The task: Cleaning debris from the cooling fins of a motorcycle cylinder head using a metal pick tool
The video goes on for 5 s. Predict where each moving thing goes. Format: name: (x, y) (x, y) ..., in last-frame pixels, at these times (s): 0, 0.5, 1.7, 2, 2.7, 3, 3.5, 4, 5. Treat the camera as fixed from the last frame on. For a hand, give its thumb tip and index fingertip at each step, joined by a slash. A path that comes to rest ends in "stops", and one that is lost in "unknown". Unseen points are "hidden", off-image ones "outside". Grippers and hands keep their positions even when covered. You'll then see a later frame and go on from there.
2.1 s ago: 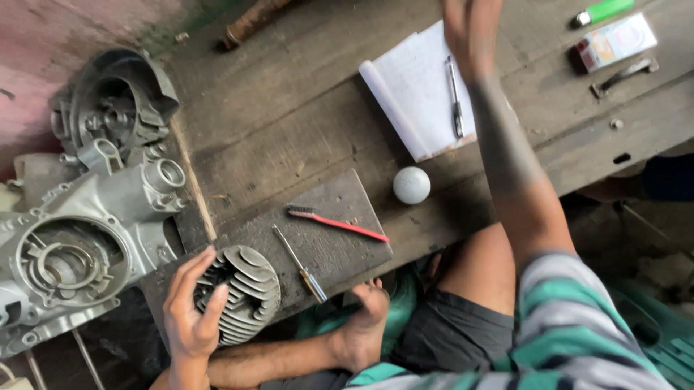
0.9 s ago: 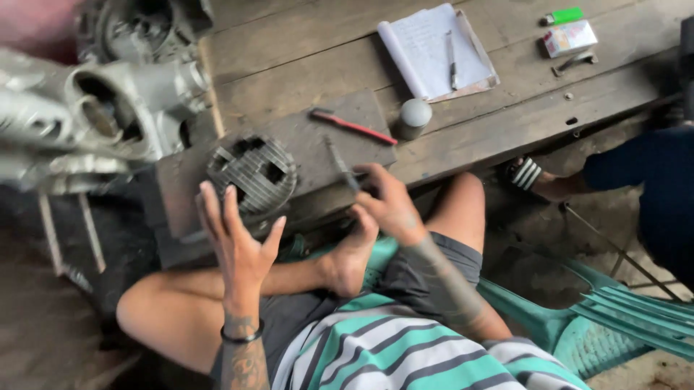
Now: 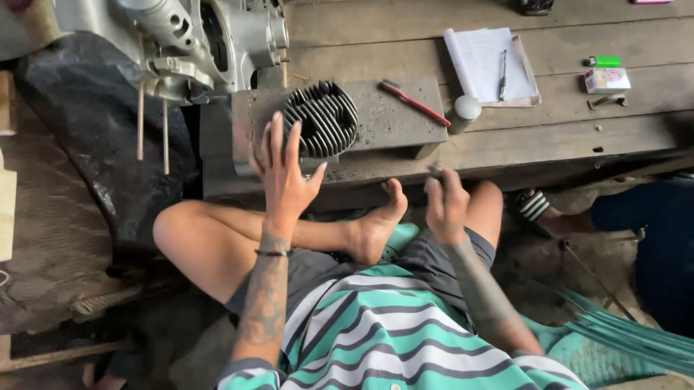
finned metal cylinder head: (320, 119) (320, 123) (318, 120) (320, 118) (295, 107) (294, 107) (296, 103) (298, 104) (306, 110)
thin screwdriver pick: (436, 173) (433, 186) (430, 165) (491, 184) (483, 135) stops
red-handled brush: (415, 104) (415, 104) (415, 104) (415, 104) (417, 109) (416, 107) (378, 148) (394, 112) (418, 109)
left hand: (324, 166)/(300, 126) (330, 164)/(328, 109) (330, 159)/(320, 107) (334, 159)/(318, 105) (321, 137)/(272, 89) (315, 132)/(269, 91) (317, 132)/(271, 89) (322, 135)/(272, 87) (327, 142)/(287, 93)
right hand: (430, 181)/(427, 176) (451, 207)/(426, 202) (428, 178)/(436, 177) (491, 194)/(496, 192) (428, 125)/(438, 107) (426, 115)/(421, 113) (384, 149)/(388, 145) (401, 115)/(400, 110) (423, 110)/(426, 103)

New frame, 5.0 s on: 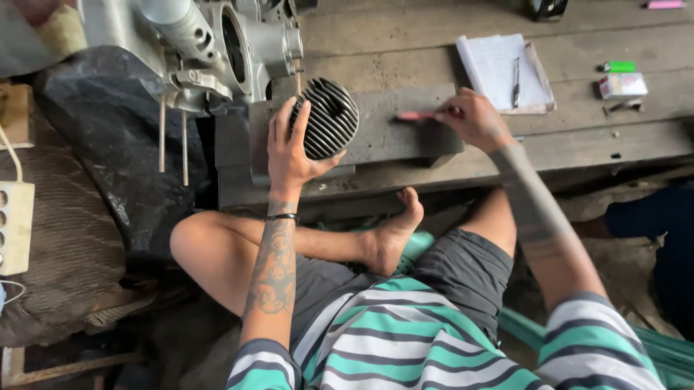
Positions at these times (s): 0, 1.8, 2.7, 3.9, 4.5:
finned metal cylinder head: (323, 118) (345, 123) (351, 120) (332, 113) (331, 118)
red-handled brush: (434, 115) (415, 177) (394, 187) (438, 171) (380, 204)
left hand: (344, 150)/(306, 102) (361, 155)/(330, 109) (367, 152)/(337, 106) (351, 149)/(325, 106) (352, 151)/(325, 106)
right hand: (439, 116)/(442, 109) (414, 187)/(409, 180) (394, 205)/(392, 184) (422, 187)/(429, 184) (399, 211)/(395, 198)

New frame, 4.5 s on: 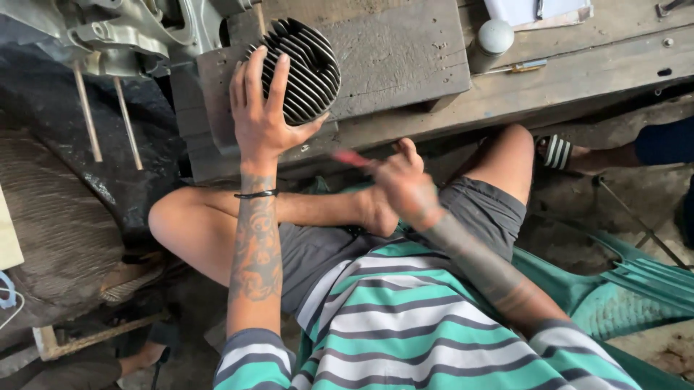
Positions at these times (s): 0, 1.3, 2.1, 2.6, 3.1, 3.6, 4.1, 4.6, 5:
finned metal cylinder head: (295, 73) (292, 74) (294, 69) (296, 71) (299, 73) (305, 64) (309, 61) (309, 65) (320, 67)
red-handled brush: (371, 167) (480, 13) (423, 21) outside outside outside outside outside (400, 123)
left hand: (329, 111)/(285, 58) (324, 116)/(287, 56) (325, 114)/(286, 57) (326, 116)/(291, 53) (328, 119)/(295, 57) (328, 72)/(287, 37) (345, 101)/(295, 35) (336, 108)/(293, 28) (348, 100)/(306, 26)
right hand: (394, 172)/(389, 157) (479, 25)/(481, 33) (445, 21)/(436, 22) (488, 29)/outside (436, 107)/(440, 77) (531, 96)/(544, 74) outside outside (410, 132)/(401, 117)

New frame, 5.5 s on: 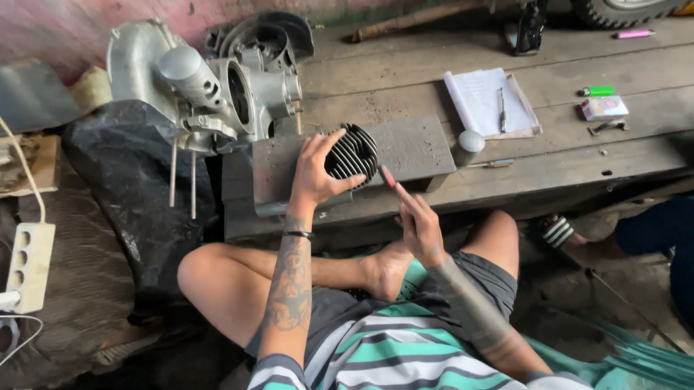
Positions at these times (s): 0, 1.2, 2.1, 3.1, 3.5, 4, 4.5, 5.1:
finned metal cylinder head: (346, 156) (348, 166) (350, 164) (349, 165) (350, 162) (351, 161) (355, 170) (350, 171)
red-handled brush: (398, 192) (382, 212) (376, 226) (373, 224) (374, 220) (379, 211) (375, 229) (386, 224)
left hand: (365, 185)/(345, 133) (357, 162)/(352, 146) (353, 159)/(351, 149) (350, 157)/(349, 147) (350, 158)/(350, 148) (351, 157)/(350, 148) (348, 160)/(354, 155) (358, 158)/(348, 161)
right hand: (402, 210)/(396, 186) (386, 221)/(384, 209) (376, 233)/(377, 230) (373, 233)/(376, 230) (375, 230)/(376, 228) (380, 224)/(383, 224) (381, 231)/(384, 225) (386, 228)/(383, 236)

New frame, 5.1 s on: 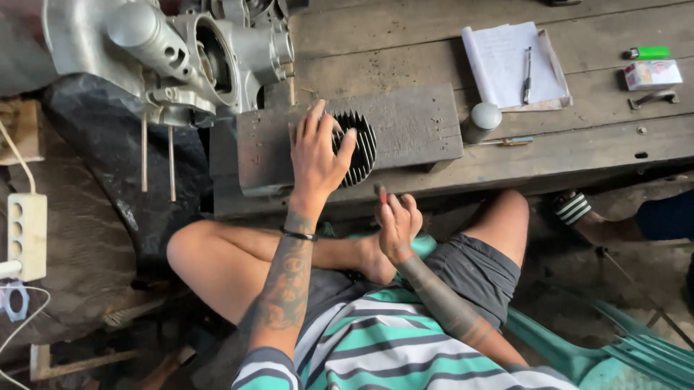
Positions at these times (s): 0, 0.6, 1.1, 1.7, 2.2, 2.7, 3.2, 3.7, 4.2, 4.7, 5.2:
red-handled brush: (384, 202) (379, 197) (374, 196) (374, 194) (380, 193) (381, 191) (380, 190) (380, 188) stops
right hand: (385, 205)/(382, 212) (372, 203)/(374, 217) (372, 201)/(373, 220) (375, 198)/(375, 218) (378, 198)/(378, 217) (379, 195)/(379, 216) (379, 194)/(379, 214) (378, 193)/(378, 213) (382, 192)/(384, 215) stops

